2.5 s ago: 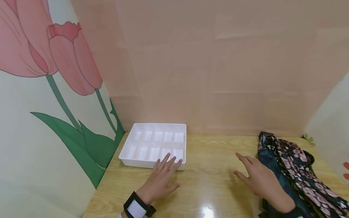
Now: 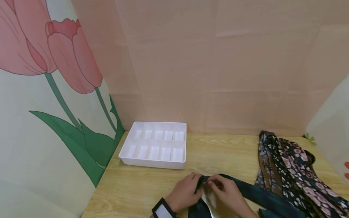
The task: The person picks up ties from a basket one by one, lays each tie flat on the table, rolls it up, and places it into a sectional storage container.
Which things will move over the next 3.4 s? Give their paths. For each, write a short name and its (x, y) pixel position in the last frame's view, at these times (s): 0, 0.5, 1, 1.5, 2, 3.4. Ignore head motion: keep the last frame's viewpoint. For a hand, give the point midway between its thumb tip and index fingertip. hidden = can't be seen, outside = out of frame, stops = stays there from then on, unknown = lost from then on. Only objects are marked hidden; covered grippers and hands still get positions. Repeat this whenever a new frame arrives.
dark green plaid tie: (248, 191) (220, 180) (239, 190) (214, 180) (206, 182) (199, 188)
left hand: (211, 183) (213, 192) (214, 186) (204, 187) (194, 182) (158, 175)
right hand: (216, 181) (236, 183) (213, 187) (213, 200) (228, 192) (251, 193)

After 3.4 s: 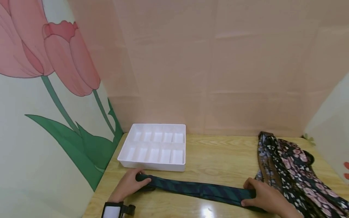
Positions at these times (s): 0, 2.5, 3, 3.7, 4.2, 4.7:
dark green plaid tie: (199, 190) (199, 187) (204, 188) (207, 188) stops
left hand: (158, 178) (120, 178) (125, 178) (129, 179) (136, 180) (139, 179)
right hand: (251, 194) (277, 182) (173, 195) (161, 193) stops

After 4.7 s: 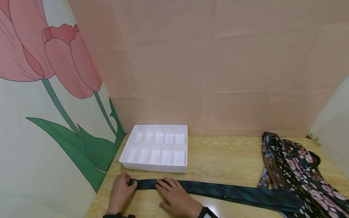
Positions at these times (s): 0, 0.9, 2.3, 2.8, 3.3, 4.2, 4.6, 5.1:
dark green plaid tie: (212, 190) (216, 191) (223, 192) (227, 192) (225, 192) (224, 194) stops
left hand: (142, 180) (154, 179) (172, 181) (181, 184) (180, 188) (184, 187) (186, 188) (186, 188)

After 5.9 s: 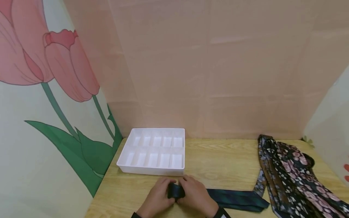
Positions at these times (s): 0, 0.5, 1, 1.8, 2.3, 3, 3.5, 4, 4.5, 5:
dark green plaid tie: (215, 197) (176, 192) (179, 192) (179, 192) (181, 192) (181, 193) (183, 193) (185, 192) stops
left hand: (184, 191) (186, 192) (190, 192) (187, 194) (192, 192) (191, 193) (190, 193) (193, 191) (195, 196) (194, 192)
right hand: (187, 195) (186, 195) (188, 195) (189, 195) (190, 194) (188, 193) (194, 195) (196, 195) (200, 193) (201, 198)

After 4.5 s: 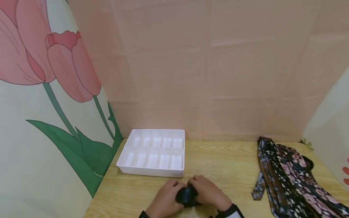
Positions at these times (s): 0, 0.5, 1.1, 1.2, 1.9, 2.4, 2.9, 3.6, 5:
dark green plaid tie: (187, 196) (187, 193) (187, 191) (187, 191) (187, 190) (187, 189) (187, 189) (186, 183) (179, 163)
left hand: (195, 198) (194, 193) (193, 189) (193, 189) (194, 189) (194, 188) (198, 185) (197, 182) (190, 163)
right hand: (200, 195) (201, 199) (200, 195) (200, 196) (199, 194) (199, 193) (199, 193) (196, 185) (201, 190)

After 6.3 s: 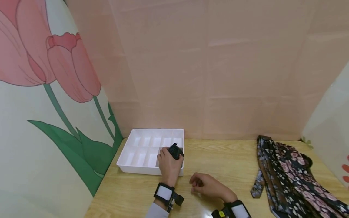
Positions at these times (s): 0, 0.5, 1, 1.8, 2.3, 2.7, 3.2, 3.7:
dark green plaid tie: (176, 151) (177, 152) (177, 155) (177, 159) stops
gray-brown floral tie: (267, 171) (267, 171) (267, 171) (267, 171) (267, 171) (263, 157) (262, 157) (256, 161)
left hand: (184, 152) (187, 152) (186, 154) (182, 159) (181, 157) (179, 163) (186, 169) (192, 174)
right hand: (200, 187) (200, 187) (199, 187) (200, 187) (232, 166) (270, 170) (275, 170) (269, 170)

